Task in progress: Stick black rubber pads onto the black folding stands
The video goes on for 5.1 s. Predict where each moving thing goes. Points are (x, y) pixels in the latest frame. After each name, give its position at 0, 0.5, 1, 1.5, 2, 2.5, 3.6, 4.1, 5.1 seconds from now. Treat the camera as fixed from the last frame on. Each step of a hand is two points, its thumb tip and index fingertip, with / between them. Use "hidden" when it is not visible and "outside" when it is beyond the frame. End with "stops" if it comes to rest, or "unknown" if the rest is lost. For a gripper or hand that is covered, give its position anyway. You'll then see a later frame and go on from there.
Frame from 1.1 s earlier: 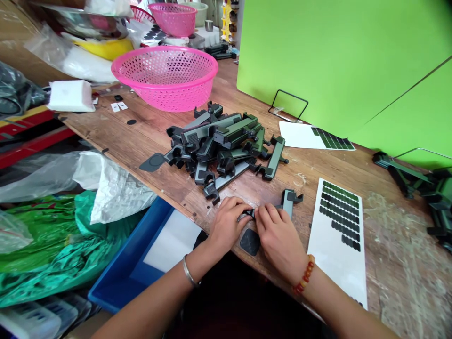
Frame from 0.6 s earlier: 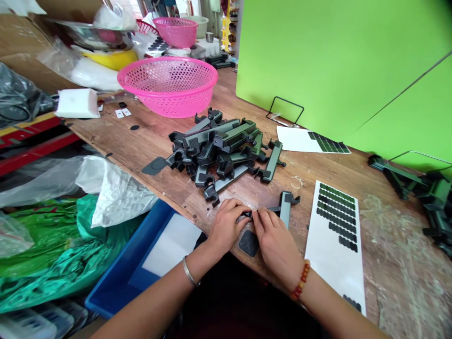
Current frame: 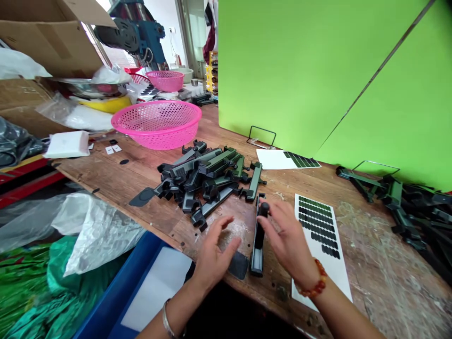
black folding stand: (259, 239) (270, 235) (271, 241) (272, 240) (266, 218) (259, 177) stops
black folding stand: hidden hidden hidden hidden hidden hidden outside (354, 233) (281, 248)
left hand: (238, 240)/(232, 218) (272, 280)/(268, 248) (273, 278)/(269, 249) (274, 278)/(268, 249) (261, 249)/(263, 223) (252, 183)/(251, 177) (281, 250)/(286, 242) (318, 282)/(312, 233) (323, 295)/(330, 287)
right hand: (260, 220)/(254, 205) (278, 220)/(278, 211) (259, 196)/(256, 181) (254, 194)/(254, 179) (306, 205)/(300, 191) (402, 261)/(389, 249) (444, 240)/(433, 234) (393, 228)/(394, 210) (365, 320)/(353, 317)

